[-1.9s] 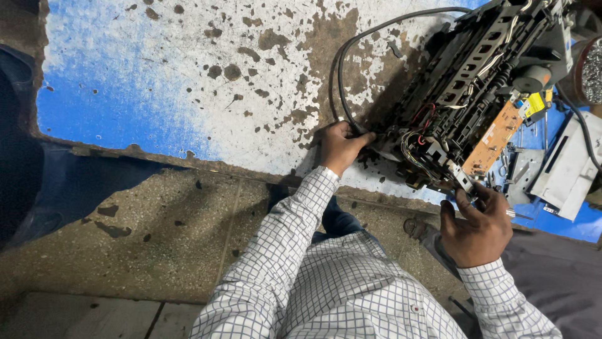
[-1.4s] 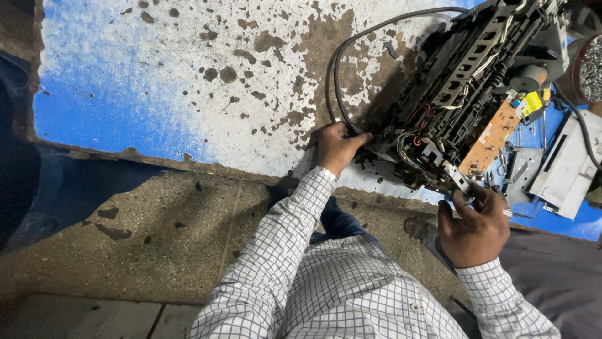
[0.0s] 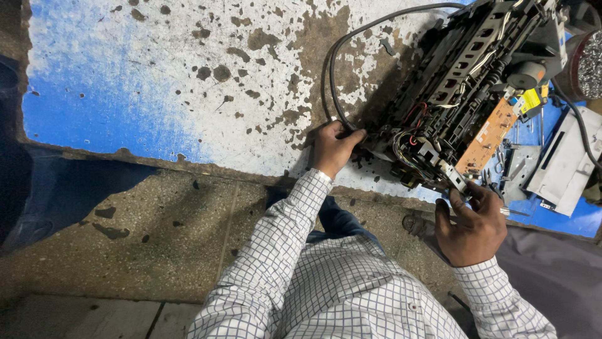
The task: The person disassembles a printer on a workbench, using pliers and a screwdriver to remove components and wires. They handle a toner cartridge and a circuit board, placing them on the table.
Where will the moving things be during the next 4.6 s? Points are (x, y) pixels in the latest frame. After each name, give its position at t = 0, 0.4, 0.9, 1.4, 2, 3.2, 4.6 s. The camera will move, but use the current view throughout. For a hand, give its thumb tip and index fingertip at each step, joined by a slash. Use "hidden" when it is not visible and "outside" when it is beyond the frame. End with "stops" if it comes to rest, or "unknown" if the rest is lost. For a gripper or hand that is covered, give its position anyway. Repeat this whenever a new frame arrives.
open printer chassis with orange circuit boards: (466, 90) (464, 94) (472, 103) (475, 108) (490, 110) outside outside
black power cord: (354, 33) (355, 34) (363, 35) (362, 42) (377, 38) outside outside
left hand: (362, 132)/(357, 138) (361, 133)/(357, 137) (360, 134)/(358, 136) (359, 139)/(358, 140) (370, 149)/(343, 126) outside/(581, 55) outside
right hand: (442, 206)/(453, 189) (442, 206)/(453, 191) (433, 220)/(456, 194) (435, 219)/(464, 195) (467, 222)/(474, 208) outside outside

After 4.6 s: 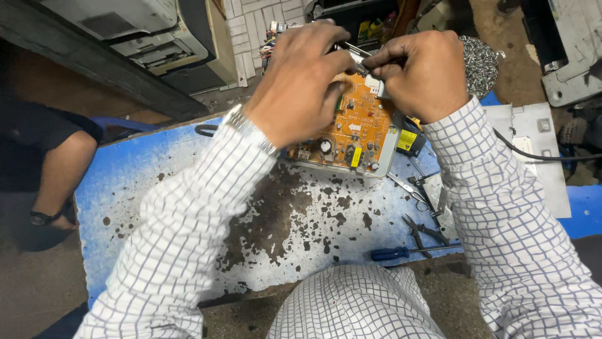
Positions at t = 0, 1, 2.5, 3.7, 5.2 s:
open printer chassis with orange circuit boards: (334, 108) (338, 114) (334, 117) (330, 119) (333, 124)
silver metal scissors: (410, 192) (410, 192) (440, 195) (371, 148) (356, 138)
left hand: (343, 85)/(348, 65) (341, 74)/(362, 65) (363, 61)/(351, 71) (353, 79)/(349, 82) (352, 75)/(347, 84)
right hand: (380, 65)/(372, 57) (443, 171)/(444, 165) (441, 202)/(433, 205) (404, 173)/(352, 167) (376, 158)/(341, 147)

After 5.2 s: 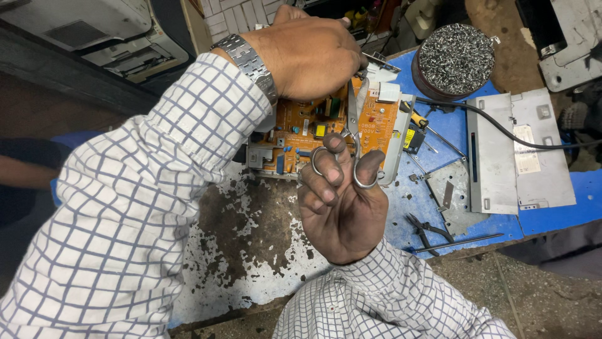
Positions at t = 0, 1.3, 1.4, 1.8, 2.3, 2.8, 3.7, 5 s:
left hand: (340, 65)/(335, 76) (343, 65)/(346, 69) (343, 65)/(346, 69) (340, 68)/(340, 74) (333, 68)/(336, 73) (333, 70)/(335, 73) (339, 70)/(336, 80) (339, 70)/(344, 73)
right hand: (376, 153)/(336, 146) (362, 160)/(326, 142) (362, 160)/(326, 143) (365, 158)/(328, 144) (368, 157)/(335, 147) (364, 158)/(332, 146) (367, 156)/(332, 149) (362, 158)/(329, 148)

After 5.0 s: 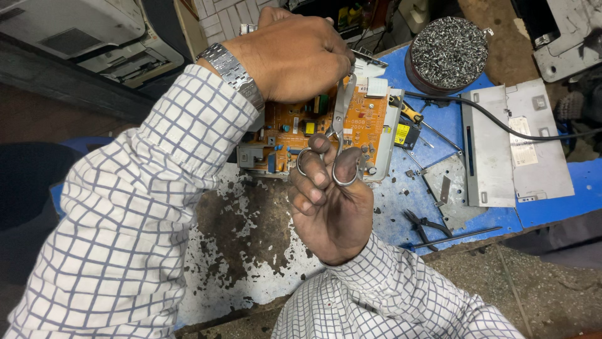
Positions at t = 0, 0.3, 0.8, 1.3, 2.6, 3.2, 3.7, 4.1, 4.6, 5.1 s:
silver metal scissors: (336, 130) (337, 131) (398, 158) (404, 131) (397, 123) stops
left hand: (328, 69)/(335, 72) (326, 66)/(330, 72) (337, 64)/(334, 66) (339, 64)/(333, 66) (341, 65)/(332, 73) (339, 69)/(329, 74) stops
right hand: (352, 156)/(319, 146) (355, 153)/(323, 145) (381, 217)/(376, 181) (413, 175)/(424, 130) (408, 160)/(417, 126) (411, 156)/(417, 119) (409, 157)/(414, 121) (410, 157)/(415, 124) stops

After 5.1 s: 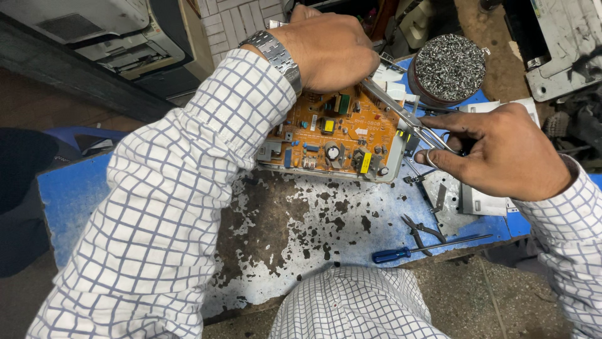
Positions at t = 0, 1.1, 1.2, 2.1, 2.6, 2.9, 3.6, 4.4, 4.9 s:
open printer chassis with orange circuit boards: (332, 111) (332, 113) (332, 114) (330, 115) (331, 115) (329, 121) (307, 144) (252, 196) (262, 196)
silver metal scissors: (412, 122) (412, 117) (412, 116) (412, 117) (411, 117) (412, 125) (366, 225) (375, 279) (387, 215)
left hand: (356, 69)/(344, 70) (356, 72)/(346, 78) (353, 73)/(345, 78) (354, 76)/(346, 79) (354, 74)/(344, 83) (356, 77)/(363, 79) (315, 202)/(314, 198) (216, 284)/(219, 275) (242, 301)/(237, 285)
right hand: (424, 157)/(432, 125) (428, 153)/(425, 119) (429, 152)/(425, 118) (432, 151)/(427, 118) (429, 153)/(425, 119) (431, 159)/(423, 125) (386, 252)/(380, 222) (388, 307)/(392, 284) (392, 234)/(402, 218)

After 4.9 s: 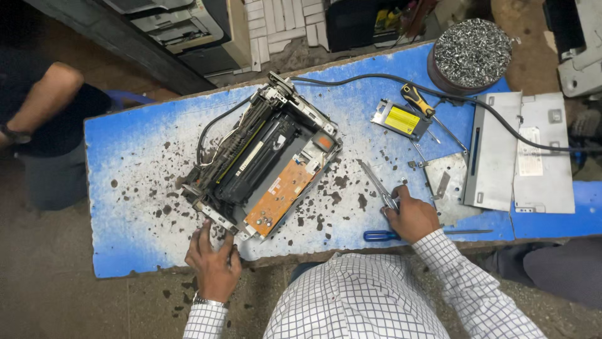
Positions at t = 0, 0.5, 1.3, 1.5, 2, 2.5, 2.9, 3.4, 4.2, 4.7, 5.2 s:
open printer chassis with orange circuit boards: (263, 160) (262, 165) (261, 156) (258, 150) (248, 156) stops
silver metal scissors: (383, 191) (378, 183) (372, 185) stops
black power cord: (214, 121) (214, 121) (214, 121) (214, 121) (199, 125) (216, 119) (221, 118) stops
left hand: (234, 254)/(230, 239) (248, 254)/(236, 240) (239, 250)/(234, 231) (239, 247)/(235, 226) (192, 207)/(191, 197) (196, 193)/(219, 185) (200, 189)/(217, 177) (198, 192)/(223, 181) (195, 195)/(219, 181) (197, 196)/(220, 182) (197, 197)/(221, 186)
right hand: (385, 210)/(398, 196) (385, 203)/(391, 196) (315, 223)/(306, 208) (262, 246)/(240, 230) (258, 255)/(231, 227) (241, 268)/(237, 232) (243, 273)/(234, 231) stops

